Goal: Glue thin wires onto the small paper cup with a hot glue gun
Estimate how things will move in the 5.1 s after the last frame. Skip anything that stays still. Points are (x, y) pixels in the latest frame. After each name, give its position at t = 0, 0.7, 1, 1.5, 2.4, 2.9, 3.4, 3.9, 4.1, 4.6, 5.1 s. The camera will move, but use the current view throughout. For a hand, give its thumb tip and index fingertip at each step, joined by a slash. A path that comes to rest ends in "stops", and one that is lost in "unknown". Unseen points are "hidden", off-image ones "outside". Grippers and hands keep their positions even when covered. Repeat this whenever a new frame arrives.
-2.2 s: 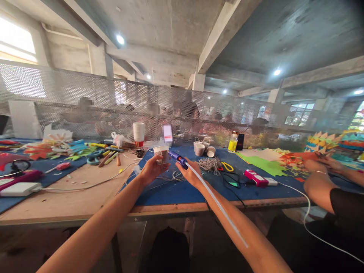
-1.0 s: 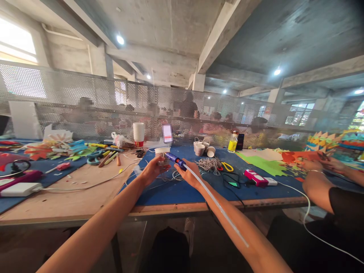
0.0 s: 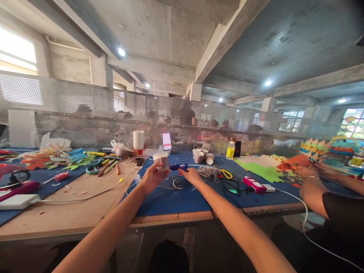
small paper cup: (162, 162) (162, 162) (164, 164) (166, 164) (168, 165) stops
blue hot glue gun: (181, 168) (182, 177) stops
left hand: (164, 165)/(167, 161) (167, 165)/(169, 161) (170, 166)/(171, 163) (171, 166)/(173, 163) (173, 168)/(175, 165) stops
right hand: (179, 170)/(184, 177) (168, 168)/(170, 166) (168, 169)/(170, 169) (173, 167)/(174, 166) (176, 163)/(178, 165) stops

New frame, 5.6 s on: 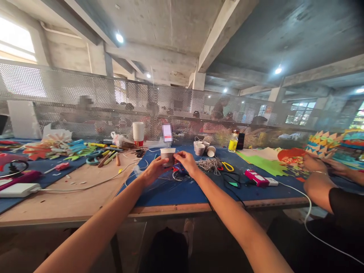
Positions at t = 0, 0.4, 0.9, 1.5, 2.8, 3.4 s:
left hand: (170, 159)/(174, 156) (171, 158)/(174, 158) (171, 159)/(175, 158) (171, 159)/(176, 159) (170, 160)/(172, 159) (165, 158)/(166, 156)
right hand: (174, 155)/(176, 157) (173, 155)/(175, 158) (174, 156)/(176, 158) (174, 156)/(176, 158) (169, 163)/(168, 163) (179, 168)/(184, 172)

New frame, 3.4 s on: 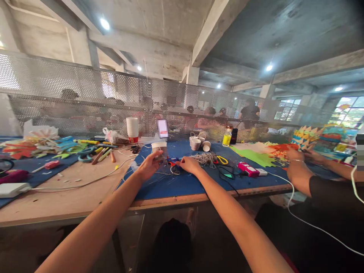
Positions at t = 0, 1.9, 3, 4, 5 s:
blue hot glue gun: (176, 163) (182, 147) (175, 155) stops
right hand: (176, 162)/(181, 166) (177, 152)/(177, 153) (171, 160)/(173, 160) stops

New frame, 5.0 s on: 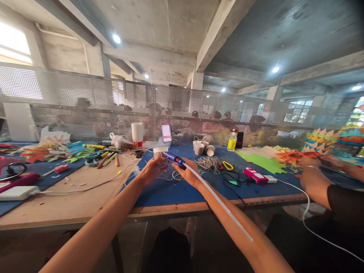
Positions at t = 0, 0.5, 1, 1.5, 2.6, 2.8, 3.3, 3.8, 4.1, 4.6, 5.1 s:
blue hot glue gun: (177, 160) (178, 160) (178, 159) (179, 159) (181, 159) (181, 159) (188, 153) (176, 161) (174, 167) (176, 168) (178, 169)
right hand: (173, 164)/(177, 166) (174, 164)/(177, 166) (174, 164)/(177, 165) (175, 163)/(177, 164) (176, 162)/(177, 164) (175, 162)/(177, 163) (183, 155)/(184, 160) (171, 163)/(177, 170) (172, 164)/(177, 167) (166, 162)/(170, 161) (172, 160)/(172, 159)

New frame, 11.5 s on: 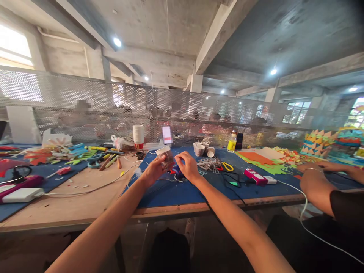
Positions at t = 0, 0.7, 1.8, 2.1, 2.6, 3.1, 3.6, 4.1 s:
blue hot glue gun: (178, 171) (177, 167) (188, 147) (186, 149) (184, 154) (179, 160) stops
right hand: (176, 158)/(175, 160) (175, 169)/(179, 170) (186, 153)/(186, 152) (184, 154)/(184, 152) (180, 159)/(179, 157) (176, 163)/(177, 161) stops

